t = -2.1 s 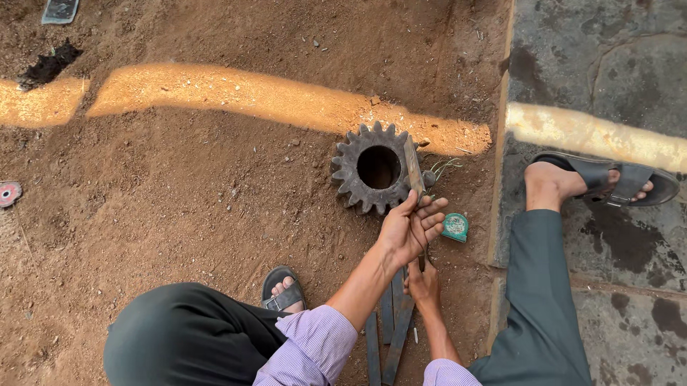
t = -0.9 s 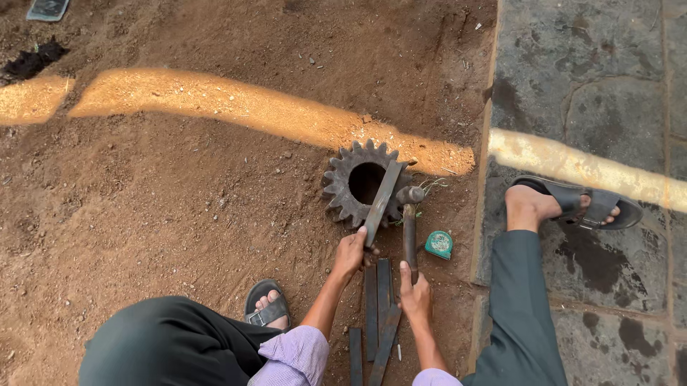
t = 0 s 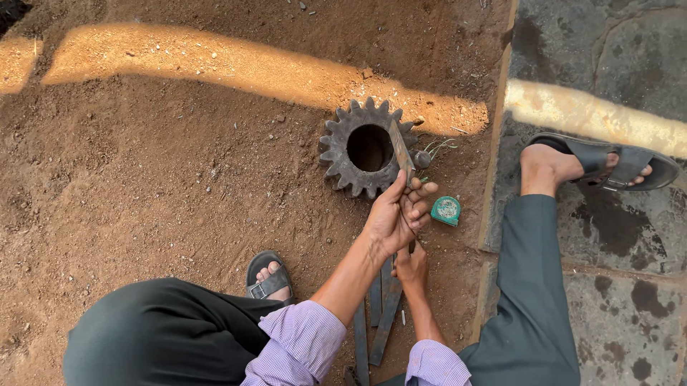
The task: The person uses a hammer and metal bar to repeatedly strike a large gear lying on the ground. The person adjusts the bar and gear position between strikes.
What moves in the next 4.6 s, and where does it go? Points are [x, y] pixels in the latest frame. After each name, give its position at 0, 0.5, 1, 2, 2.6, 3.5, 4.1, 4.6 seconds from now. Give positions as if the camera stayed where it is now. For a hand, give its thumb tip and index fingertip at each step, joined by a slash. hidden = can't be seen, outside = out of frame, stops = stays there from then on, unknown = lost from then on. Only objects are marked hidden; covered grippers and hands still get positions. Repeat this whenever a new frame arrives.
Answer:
hammer with wooden handle: [416, 198] [415, 203] [414, 203] [426, 180] [443, 187] [410, 198] [408, 197] [634, 209]
flat steel bar: [403, 155] [407, 157] [408, 154] [385, 150] [387, 169] [397, 147] [375, 155] [372, 161]
left hand: [399, 172]/[414, 185] [386, 161]/[411, 194] [387, 156]/[418, 187] [357, 178]/[352, 181] [349, 191]/[351, 190] [363, 149]/[400, 176] [356, 185]/[358, 189] [346, 193]/[344, 195]
right hand: [400, 233]/[398, 250] [402, 234]/[397, 252] [405, 234]/[400, 254] [420, 229]/[412, 243] [417, 237]/[417, 246] [401, 236]/[401, 254] [403, 236]/[401, 250] [480, 259]/[462, 236]

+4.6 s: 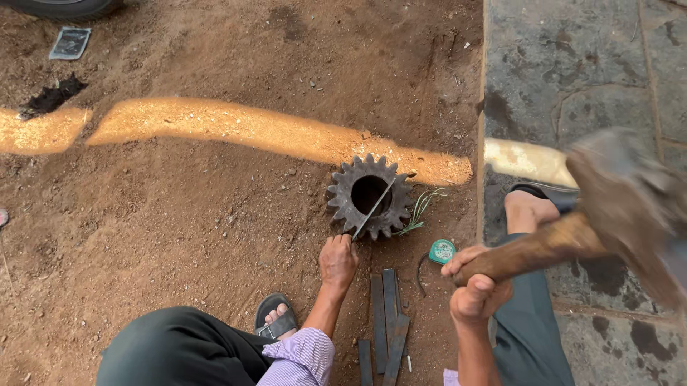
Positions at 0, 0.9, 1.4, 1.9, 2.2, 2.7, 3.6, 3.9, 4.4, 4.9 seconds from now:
hammer with wooden handle: [585, 231] [409, 220] [426, 236] stops
flat steel bar: [374, 209] [357, 265] [356, 333] [369, 321] [376, 230] [364, 197] [365, 221] stops
flat steel bar: [395, 352] [395, 352] [388, 374] [386, 336] [383, 340] [384, 337] [396, 301] [383, 303] [354, 287] [354, 287]
flat steel bar: [365, 363] [365, 363] [365, 363] [365, 363] [365, 363] [365, 363] [365, 363] [365, 363] outside [348, 336]
left hand: [351, 239]/[349, 240] [356, 306]/[353, 298] [362, 374]/[355, 366] [372, 361]/[371, 345] [343, 263]/[348, 256] [331, 220]/[333, 203] [304, 232]/[308, 209] [322, 269]/[330, 233] [326, 266]/[321, 243] [318, 253]/[313, 228]
right hand: [473, 283]/[457, 267] [416, 262]/[409, 275] [385, 339]/[402, 336] [390, 303]/[406, 304] [397, 309]/[406, 312] [380, 317]/[400, 313] [412, 295]/[407, 284] [404, 294]/[400, 287] [350, 385]/[364, 379] [362, 335]/[363, 335]

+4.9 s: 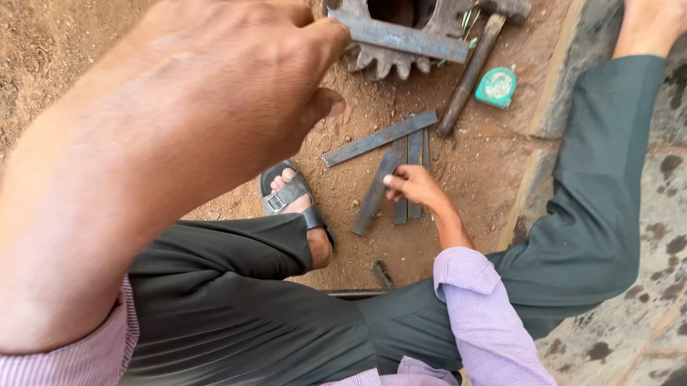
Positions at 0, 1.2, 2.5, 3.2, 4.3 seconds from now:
flat steel bar: [399, 38] [399, 38] [399, 38] [399, 38] [379, 28]
flat steel bar: [375, 193] [362, 162] stops
flat steel bar: [426, 155] [408, 169] [385, 45] [385, 50] [372, 52]
left hand: [331, 109]/[317, 56] [313, 73]/[300, 24] [313, 54]/[302, 7] [290, 38]/[273, 38] [307, 44]/[304, 30]
right hand: [387, 182]/[387, 180] [409, 165]/[412, 163] [415, 61]/[415, 35] [439, 71]/[468, 52] [425, 63]/[442, 50]

